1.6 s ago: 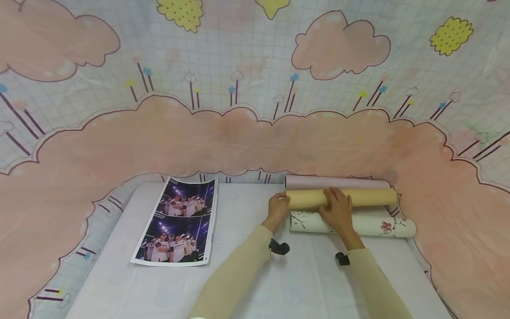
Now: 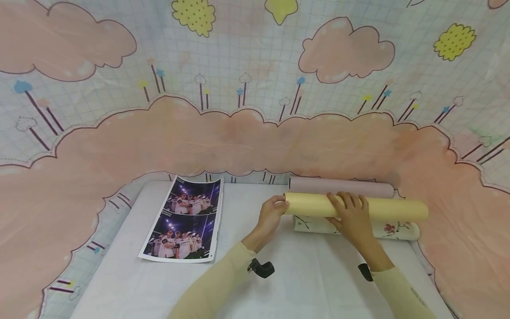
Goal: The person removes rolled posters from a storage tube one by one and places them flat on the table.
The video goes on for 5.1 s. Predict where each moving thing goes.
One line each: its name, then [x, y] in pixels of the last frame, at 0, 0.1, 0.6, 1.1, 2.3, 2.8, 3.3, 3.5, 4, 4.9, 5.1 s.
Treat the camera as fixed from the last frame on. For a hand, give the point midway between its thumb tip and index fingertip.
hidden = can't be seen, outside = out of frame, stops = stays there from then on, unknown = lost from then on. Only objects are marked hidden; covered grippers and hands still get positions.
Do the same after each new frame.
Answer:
yellow poster tube: [356, 207] [355, 208] [347, 221] [337, 233] [317, 240] [311, 241] [311, 243] [309, 243] [308, 242] [317, 240] [317, 239]
World Champions poster: hidden hidden hidden hidden [245, 226] [239, 227] [237, 229] [235, 230] stops
left hand: [283, 201] [282, 203] [272, 213] [260, 221] [241, 229] [233, 229] [232, 233] [231, 231] [228, 228] [218, 223] [216, 222]
right hand: [320, 207] [319, 208] [311, 220] [300, 231] [283, 238] [279, 237] [278, 239] [276, 240] [275, 240] [285, 238] [285, 237]

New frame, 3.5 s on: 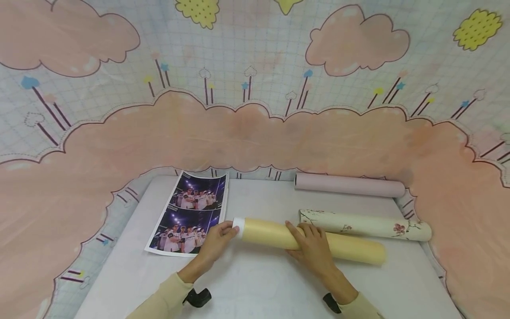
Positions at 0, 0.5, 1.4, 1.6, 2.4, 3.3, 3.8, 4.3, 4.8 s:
yellow poster tube: [315, 242] [313, 241] [322, 239] [323, 238] [328, 237] [334, 237] [338, 238] stops
World Champions poster: [239, 227] [235, 230] [236, 228] [236, 227] [232, 224] [230, 225] [227, 225] [224, 227] [220, 227]
left hand: [235, 228] [232, 225] [222, 219] [221, 218] [207, 215] [198, 214] [190, 214] [183, 215] [175, 215]
right hand: [281, 238] [279, 237] [290, 236] [290, 235] [295, 233] [300, 234] [303, 235] stops

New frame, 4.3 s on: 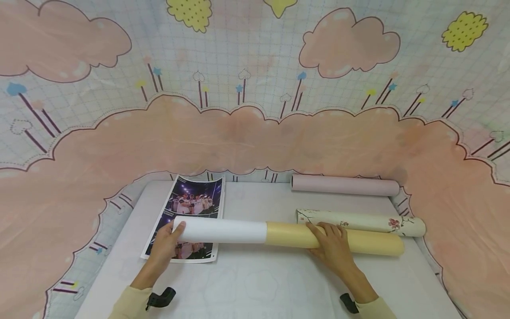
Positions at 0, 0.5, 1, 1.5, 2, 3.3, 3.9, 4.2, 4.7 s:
yellow poster tube: [335, 239] [336, 239] [342, 240] [346, 241] [357, 239] [359, 218] stops
World Champions poster: [221, 230] [217, 230] [207, 231] [207, 227] [210, 224] [211, 223] [213, 224] [226, 221] [256, 211]
white floral poster tube: [360, 222] [360, 222] [360, 222] [360, 222] [359, 219] [352, 198] stops
left hand: [179, 220] [171, 220] [153, 222] [152, 219] [155, 217] [157, 217] [160, 217] [174, 212] [206, 198]
right hand: [301, 237] [303, 237] [309, 237] [315, 240] [327, 238] [329, 217] [330, 212] [318, 211] [298, 211]

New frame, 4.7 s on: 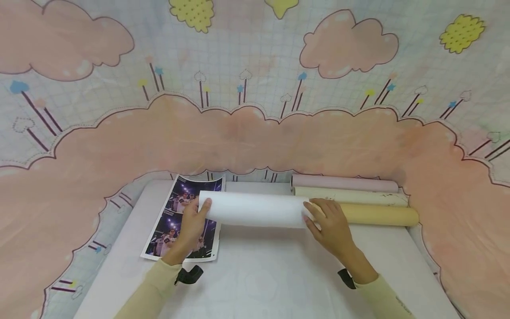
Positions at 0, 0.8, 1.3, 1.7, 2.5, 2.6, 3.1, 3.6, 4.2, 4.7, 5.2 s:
World Champions poster: [257, 210] [273, 209] [269, 212] [262, 206] [263, 208] [264, 209] [267, 216] [265, 222] [267, 229] [266, 227] [265, 224]
left hand: [206, 197] [221, 193] [212, 190] [209, 195] [244, 217] [241, 216] [233, 218] [230, 219] [228, 224] [231, 220] [228, 217]
right hand: [298, 210] [278, 217] [281, 212] [281, 211] [281, 216] [283, 215] [291, 211] [295, 219] stops

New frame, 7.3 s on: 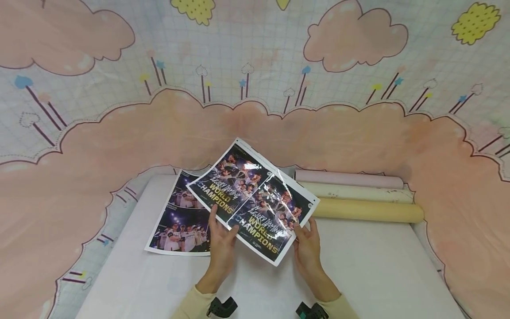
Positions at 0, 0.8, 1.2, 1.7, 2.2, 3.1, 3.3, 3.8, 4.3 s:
World Champions poster: [253, 196] [278, 211] [275, 226] [277, 233] [292, 235] [319, 240] [325, 243] [338, 248] [346, 246]
left hand: [219, 214] [206, 212] [215, 212] [223, 218] [236, 220] [266, 235] [274, 240] [287, 245] [298, 245]
right hand: [294, 216] [321, 216] [320, 221] [328, 224] [337, 227] [356, 237] [362, 242] [368, 244] [376, 241]

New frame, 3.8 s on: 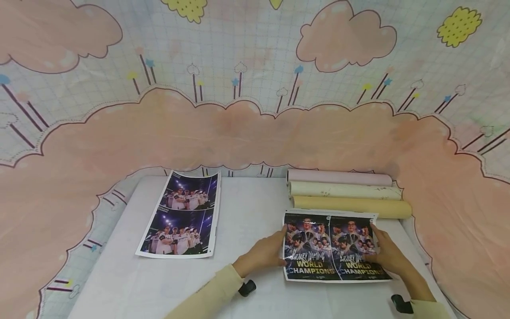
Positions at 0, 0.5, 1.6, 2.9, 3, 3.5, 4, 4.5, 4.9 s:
World Champions poster: [331, 245] [339, 244] [347, 238] stops
left hand: [281, 244] [292, 245] [303, 239] [253, 220] [250, 216] [244, 189] [257, 176] [275, 176] [281, 174]
right hand: [360, 240] [367, 237] [375, 237] [341, 212] [339, 209] [336, 186] [329, 171] [318, 172] [314, 175]

